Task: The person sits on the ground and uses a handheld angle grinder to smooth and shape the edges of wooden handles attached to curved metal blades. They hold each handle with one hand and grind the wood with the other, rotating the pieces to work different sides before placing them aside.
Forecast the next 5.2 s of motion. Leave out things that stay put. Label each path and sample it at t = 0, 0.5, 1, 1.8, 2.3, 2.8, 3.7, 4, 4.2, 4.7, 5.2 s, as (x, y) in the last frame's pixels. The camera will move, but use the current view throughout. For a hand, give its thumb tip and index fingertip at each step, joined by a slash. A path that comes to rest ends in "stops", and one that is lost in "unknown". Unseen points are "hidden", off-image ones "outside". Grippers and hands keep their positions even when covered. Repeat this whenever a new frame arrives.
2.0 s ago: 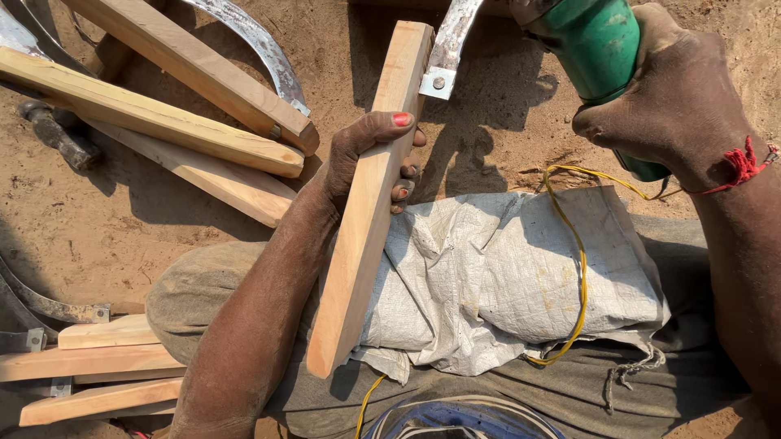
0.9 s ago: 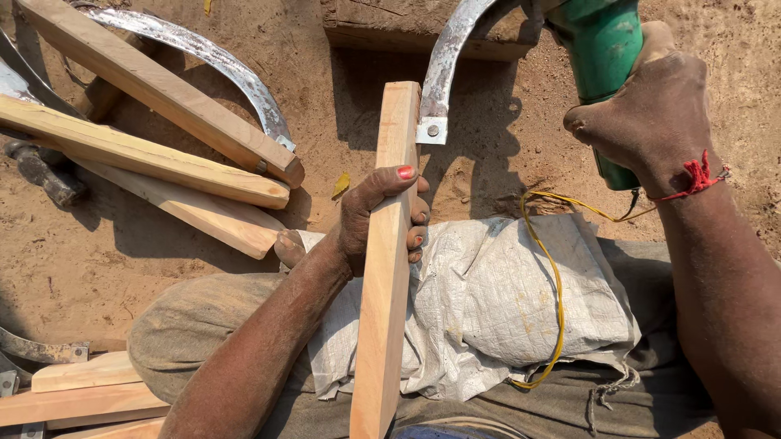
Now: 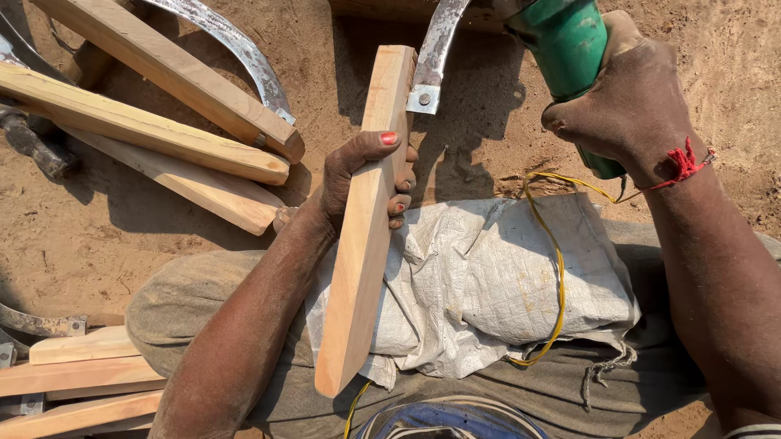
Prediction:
green angle grinder: (566, 43) (522, 86) (515, 86) (514, 99) (586, 31) (642, 18) (632, 11) (643, 9) (648, 15) (653, 15) (649, 6)
curved blade with wooden handle: (376, 173) (353, 158) (354, 157) (384, 181) (412, 165) (416, 164) (411, 190) (422, 195) (426, 202) (423, 196) (415, 190)
left hand: (389, 138)/(415, 160) (370, 133)/(395, 147) (373, 130)/(389, 144) (419, 151)/(405, 145) (449, 178)/(407, 148) (447, 174)/(409, 144) (438, 164)/(417, 149) (448, 167)/(432, 160) (454, 168)/(433, 159) (447, 158)/(436, 155) (435, 155)/(434, 164)
right hand: (561, 116)/(591, 44) (545, 157)/(538, 77) (528, 162)/(528, 93) (527, 153)/(532, 72) (570, 104)/(609, 9) (602, 87)/(659, 10) (598, 84)/(641, 8) (612, 81)/(659, 9) (607, 83)/(648, 4) (609, 85)/(656, 10) (604, 87)/(660, 9)

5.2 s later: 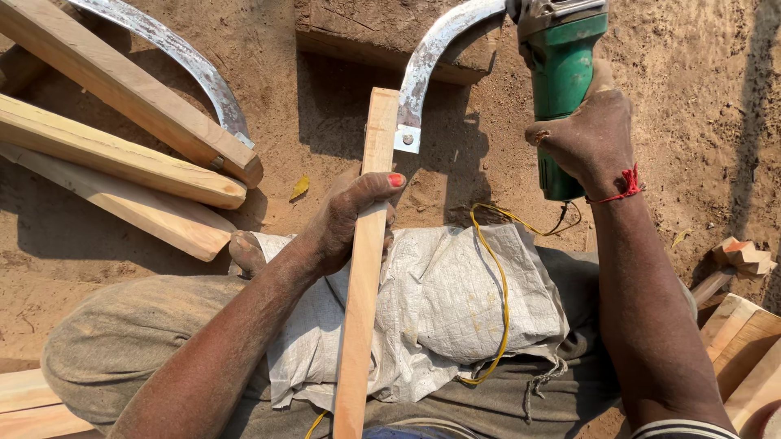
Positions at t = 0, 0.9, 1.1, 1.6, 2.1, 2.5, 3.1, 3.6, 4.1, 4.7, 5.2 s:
green angle grinder: (563, 73) (511, 97) (506, 103) (470, 133) (482, 89) (571, 66) (541, 66) (538, 88) (509, 93) (515, 76) (503, 86)
curved blade with wooden handle: (371, 217) (350, 209) (347, 209) (328, 210) (322, 199) (291, 197) (297, 114) (352, 98) (351, 94) (348, 77) (346, 79)
left hand: (391, 185)/(388, 193) (365, 175)/(377, 192) (364, 172)/(378, 191) (345, 173)/(359, 186) (331, 171)/(347, 185) (197, 161)/(324, 139) (197, 118)/(207, 110) (259, 98)/(277, 99) (296, 95)/(297, 94) (299, 71)/(302, 71) (302, 73)/(288, 66)
right hand: (531, 134)/(571, 76) (503, 155)/(522, 94) (497, 162)/(518, 100) (477, 190)/(477, 114) (480, 154)/(503, 103) (536, 119)/(559, 86) (513, 125)/(539, 82) (520, 149)/(548, 90) (508, 153)/(520, 89) (516, 143)/(517, 62) (511, 149)/(512, 77)

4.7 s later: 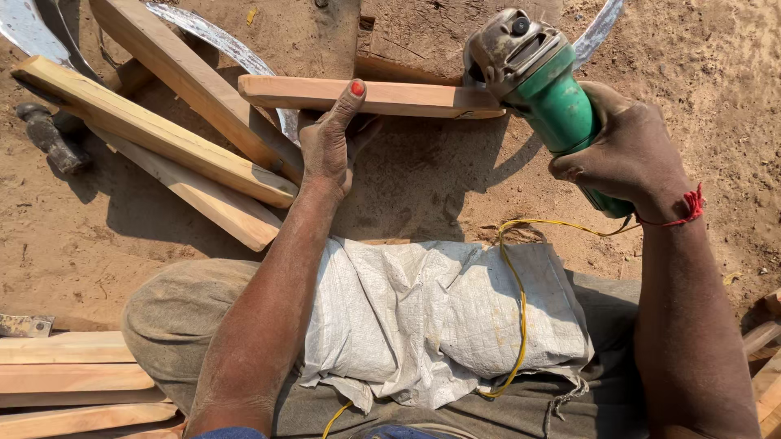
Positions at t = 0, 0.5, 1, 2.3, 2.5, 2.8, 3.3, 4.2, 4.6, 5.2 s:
green angle grinder: (555, 105) (543, 114) (562, 122) (553, 120) (552, 118) (552, 122) (546, 126) (568, 126) (571, 124) (561, 104)
curved blade with wooden handle: (397, 99) (394, 100) (398, 104) (392, 102) (390, 103) (391, 103) (381, 102) (380, 92) stops
left hand: (354, 91)/(356, 91) (356, 93)/(344, 86) (357, 93)/(346, 89) (353, 95)/(336, 91) (352, 94)/(344, 93) (351, 92)/(344, 94) (345, 90)/(344, 93) (340, 83)/(335, 89) (343, 83)/(338, 87) (344, 84)/(332, 83)
right hand: (553, 168)/(558, 92) (547, 174)/(553, 106) (560, 182)/(569, 118) (559, 181)/(563, 110) (559, 180)/(564, 108) (552, 184)/(560, 116) (545, 186)/(562, 137) (551, 186)/(580, 139) (550, 181)/(582, 140) (544, 160)/(575, 121)

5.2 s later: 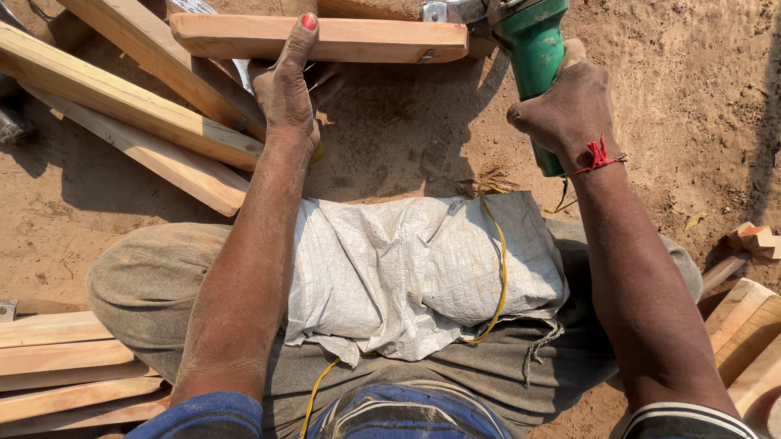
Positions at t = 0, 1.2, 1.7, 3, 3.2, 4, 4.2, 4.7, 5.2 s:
green angle grinder: (535, 51) (529, 68) (585, 44) (446, 90) (410, 82) (513, 43) (494, 56) (485, 46) (516, 35)
curved blade with wooden handle: (349, 39) (358, 50) (253, 38) outside outside outside outside stops
left hand: (308, 35)/(297, 39) (332, 41)/(316, 38) (280, 33)/(263, 33) (220, 1)/outside outside outside outside outside outside
right hand: (519, 112)/(549, 69) (518, 123)/(544, 80) (545, 100)/(569, 66) (435, 156)/(449, 86) (407, 156)/(418, 81) (495, 106)/(519, 61) (487, 121)/(507, 70) (487, 107)/(506, 56) (500, 106)/(522, 57)

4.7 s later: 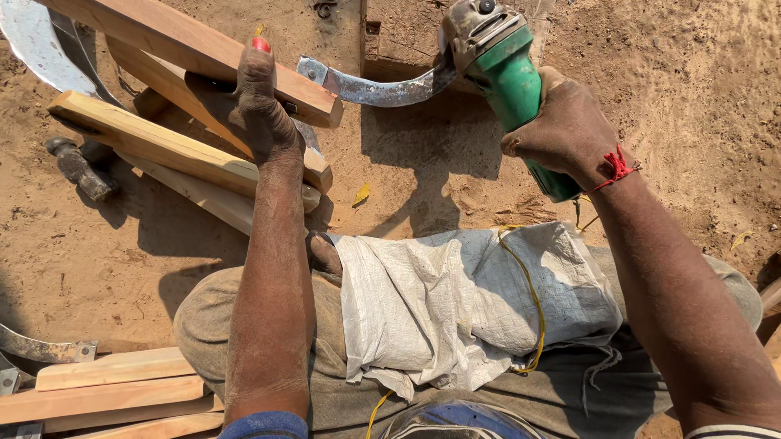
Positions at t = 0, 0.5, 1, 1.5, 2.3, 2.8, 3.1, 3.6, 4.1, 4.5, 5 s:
green angle grinder: (512, 85) (542, 74) (514, 123) (511, 102) (505, 140) (493, 137) (476, 131) (492, 127) (448, 134) (484, 118) (533, 55)
curved blade with wooden handle: (225, 59) (223, 59) (306, 82) (312, 86) hidden hidden (350, 89) (355, 88) (251, 52) (218, 47) (215, 50)
right hand: (518, 141)/(533, 93) (531, 140)/(549, 93) (511, 180)/(521, 132) (514, 161)/(528, 106) (495, 201)/(504, 152) (482, 200)/(495, 150) (469, 197)/(483, 140) (482, 192)/(502, 139) (453, 203)/(461, 146) (478, 184)/(497, 140) (522, 119)/(551, 90)

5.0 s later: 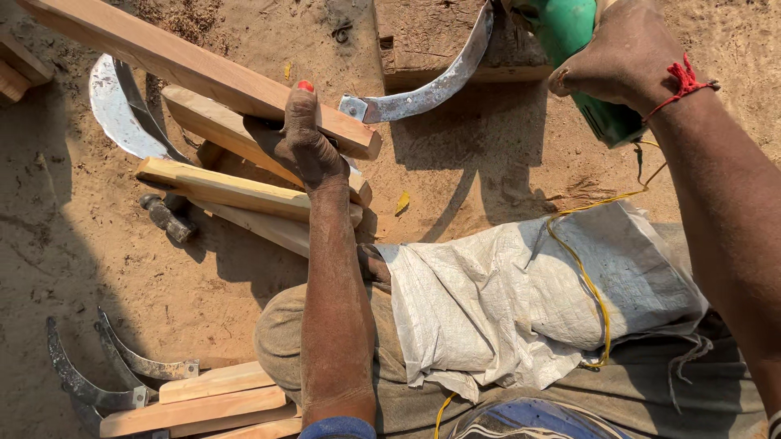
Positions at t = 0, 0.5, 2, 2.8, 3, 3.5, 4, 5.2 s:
green angle grinder: (565, 24) (524, 90) (476, 126) (529, 81) (556, 38) (580, 52) (569, 79) (551, 101)
curved blade with wooden handle: (254, 95) (277, 88) (305, 86) (301, 94) (300, 94) (286, 96) (374, 117) (392, 72)
left hand: (304, 86)/(278, 90) (321, 83)/(284, 84) (346, 82)/(296, 81) (334, 91)/(312, 87) (330, 94)/(316, 90) (311, 89)/(322, 88) (325, 92)/(339, 97) (420, 73)/(402, 64)
right hand: (562, 95)/(593, 57) (522, 156)/(540, 104) (490, 188)/(498, 138) (540, 145)/(553, 84) (571, 101)/(584, 48) (586, 103)/(604, 63) (562, 138)/(579, 89) (539, 172)/(548, 123)

